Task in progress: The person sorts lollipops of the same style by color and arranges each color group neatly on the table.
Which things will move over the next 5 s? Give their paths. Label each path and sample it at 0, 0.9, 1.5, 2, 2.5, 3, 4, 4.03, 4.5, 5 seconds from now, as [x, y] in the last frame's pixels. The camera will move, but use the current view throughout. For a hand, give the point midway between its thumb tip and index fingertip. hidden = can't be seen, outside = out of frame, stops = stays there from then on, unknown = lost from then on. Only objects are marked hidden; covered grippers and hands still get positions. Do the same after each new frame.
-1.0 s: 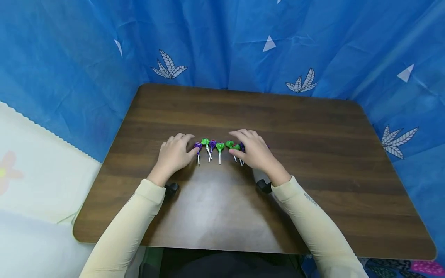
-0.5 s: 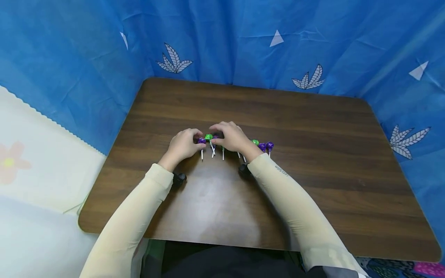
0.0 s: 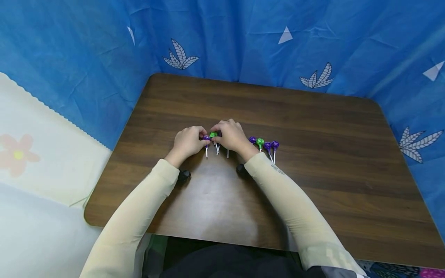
purple lollipop: [207, 144] [205, 143] [206, 143] [206, 144] [206, 144] [206, 143] [205, 143] [205, 143] [205, 143] [202, 135]
left hand: [207, 139] [205, 139] [206, 140] [206, 139] [206, 140] [206, 139] [204, 139] [204, 139] [205, 139] [201, 129]

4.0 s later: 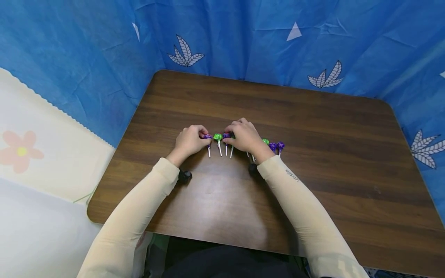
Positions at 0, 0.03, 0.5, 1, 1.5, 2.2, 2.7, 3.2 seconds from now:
purple lollipop: [209, 142] [209, 142] [209, 142] [206, 134] [191, 114] stops
purple lollipop: [227, 141] [227, 140] [226, 141] [226, 141] [226, 140] [218, 116] [207, 115] [209, 116]
left hand: [208, 138] [208, 138] [209, 138] [205, 128] [190, 108] [190, 109] [192, 108] [193, 103]
right hand: [222, 136] [222, 136] [222, 137] [222, 137] [222, 137] [215, 112] [205, 112] [229, 97]

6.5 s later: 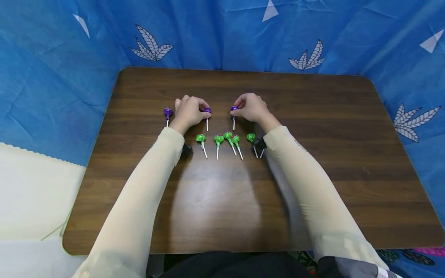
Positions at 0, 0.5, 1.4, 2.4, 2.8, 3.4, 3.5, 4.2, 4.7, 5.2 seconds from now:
green lollipop: [202, 143] [202, 143] [202, 143] [205, 146] [205, 145] [204, 145] [203, 145] [204, 144] [200, 149] [160, 158]
purple lollipop: [262, 152] [266, 148] [271, 141] [273, 120] [268, 117] stops
left hand: [210, 111] [210, 110] [208, 131] [208, 140] [208, 139] [206, 139] [206, 139] [207, 139] [203, 142] [164, 151]
right hand: [233, 109] [229, 111] [267, 134] [268, 114] [264, 112] [262, 107] [260, 104] [215, 137] stops

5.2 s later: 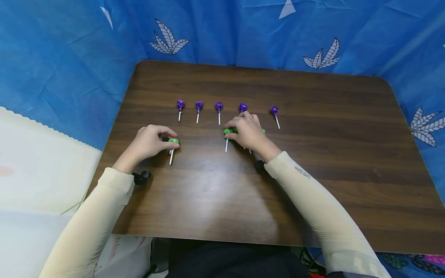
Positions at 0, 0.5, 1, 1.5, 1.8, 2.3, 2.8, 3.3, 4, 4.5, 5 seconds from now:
green lollipop: [227, 137] [226, 139] [194, 151] [194, 154] [201, 167] stops
green lollipop: [240, 135] [240, 135] [240, 135] [240, 135] [240, 135] [240, 135] [239, 135] [224, 149] [220, 149] stops
green lollipop: [250, 151] [250, 151] [250, 151] [250, 151] [250, 151] [250, 151] [254, 144] [253, 143] [247, 143] [238, 151] [239, 152]
left hand: [176, 142] [173, 143] [174, 142] [175, 142] [179, 135] [234, 129] [241, 130] [226, 143] [222, 145] stops
right hand: [223, 132] [223, 132] [191, 143] [190, 144] [210, 133] [242, 133] [246, 134] [246, 134] [243, 135] [234, 146] [255, 127]

